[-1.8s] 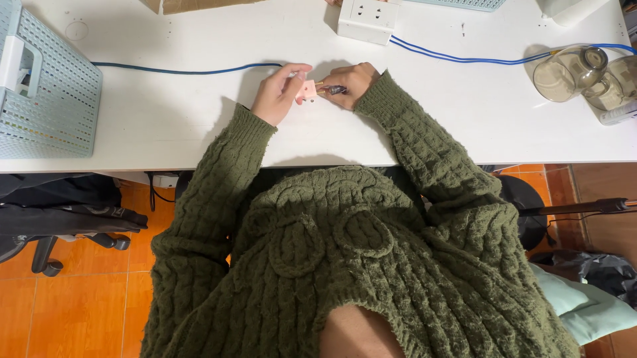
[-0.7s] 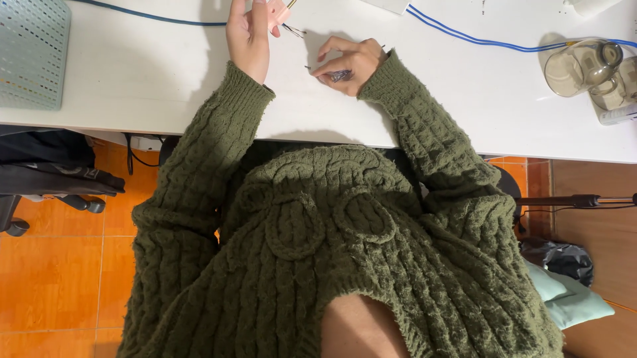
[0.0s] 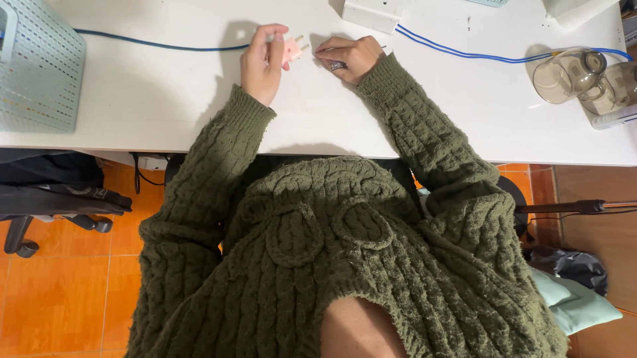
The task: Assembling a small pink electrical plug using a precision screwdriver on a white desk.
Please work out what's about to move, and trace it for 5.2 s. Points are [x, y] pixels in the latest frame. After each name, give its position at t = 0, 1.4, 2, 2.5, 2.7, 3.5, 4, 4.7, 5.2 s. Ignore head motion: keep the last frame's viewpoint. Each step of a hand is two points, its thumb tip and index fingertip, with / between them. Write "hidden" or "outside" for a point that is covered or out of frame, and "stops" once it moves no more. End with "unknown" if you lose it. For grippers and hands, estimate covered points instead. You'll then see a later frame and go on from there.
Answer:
pink plug body: [289, 51] [311, 81] stops
pink plug cover: [290, 49] [319, 67] [340, 54] stops
clear-handled screwdriver: [334, 65] [343, 66] [358, 50] [343, 35] [336, 40] [333, 47] stops
brass plug pin: [299, 39] hidden [326, 75] stops
left hand: [276, 36]/[286, 33] [313, 91]/[313, 53] [321, 87]/[315, 79] [320, 87]/[314, 78] [320, 86]/[314, 77] [322, 86]/[310, 82] stops
right hand: [324, 62]/[314, 59] [321, 74]/[320, 59] [342, 60]/[344, 36] [335, 42]/[332, 24] [331, 40]/[334, 11] [337, 46]/[329, 15] [323, 51]/[324, 23] [327, 50]/[323, 22] unknown

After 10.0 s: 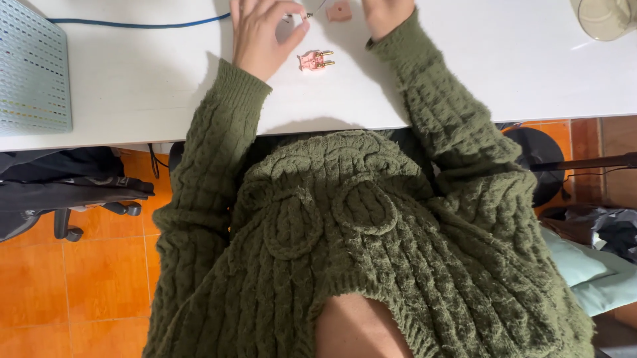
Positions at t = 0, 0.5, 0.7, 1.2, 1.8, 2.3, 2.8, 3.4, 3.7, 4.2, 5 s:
dark blue cable with stripped end: [169, 26] [168, 27] [167, 27] [168, 38] [169, 40] [175, 38] [176, 38] [179, 41] [179, 40] [178, 42] [175, 44]
brass plug pin: [326, 53] [326, 53] [326, 53] [326, 53] [326, 53] [326, 53] [326, 53] [328, 53] [327, 51] [320, 45] [326, 22]

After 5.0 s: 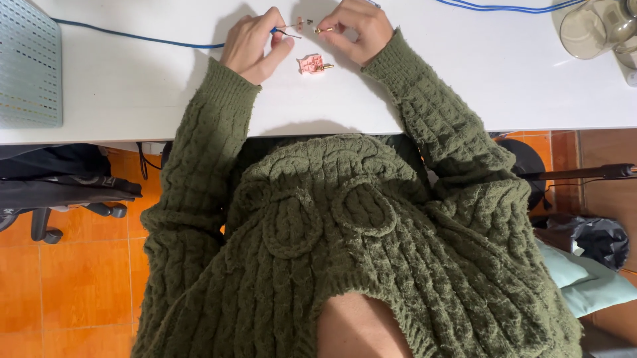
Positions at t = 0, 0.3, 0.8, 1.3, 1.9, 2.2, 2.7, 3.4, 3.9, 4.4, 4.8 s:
brass plug pin: [323, 30] [323, 32] [321, 33] [320, 38] [316, 45] [317, 51] [318, 56] stops
left hand: [289, 35]/[281, 40] [293, 30]/[285, 46] [298, 33]/[286, 47] [299, 37]/[287, 49] [302, 44]/[290, 57] [311, 82]/[304, 52] [302, 71]/[307, 52] [300, 69]/[313, 56] [299, 68]/[313, 54] [303, 69]/[301, 59] [300, 69]/[304, 58]
right hand: [319, 31]/[319, 29] [317, 31]/[318, 30] [316, 35]/[317, 32] [315, 41]/[316, 37] [310, 48]/[314, 43] [311, 52]/[316, 51] [315, 58]/[316, 59] [324, 55]/[322, 56] [320, 57]/[320, 58] [323, 59]/[321, 58] [327, 46]/[321, 48]

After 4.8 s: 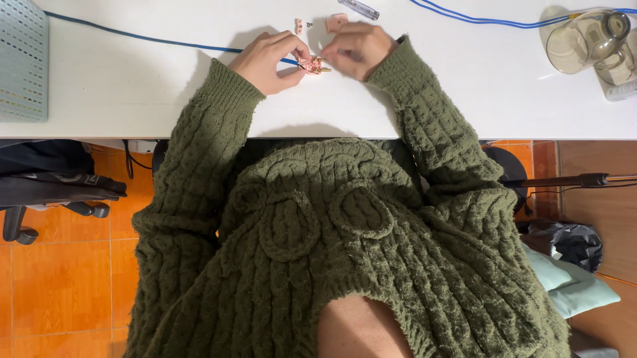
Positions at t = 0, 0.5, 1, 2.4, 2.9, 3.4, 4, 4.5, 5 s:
clear-handled screwdriver: [358, 8] outside [327, 15] [327, 19] [328, 19] [328, 22] [330, 19] [334, 21] [344, 15]
right hand: [329, 49]/[323, 51] outside/[360, 0] outside [323, 16]/outside [327, 16]/outside [321, 22]/outside [325, 18]/outside [324, 19]/outside [328, 16]/outside

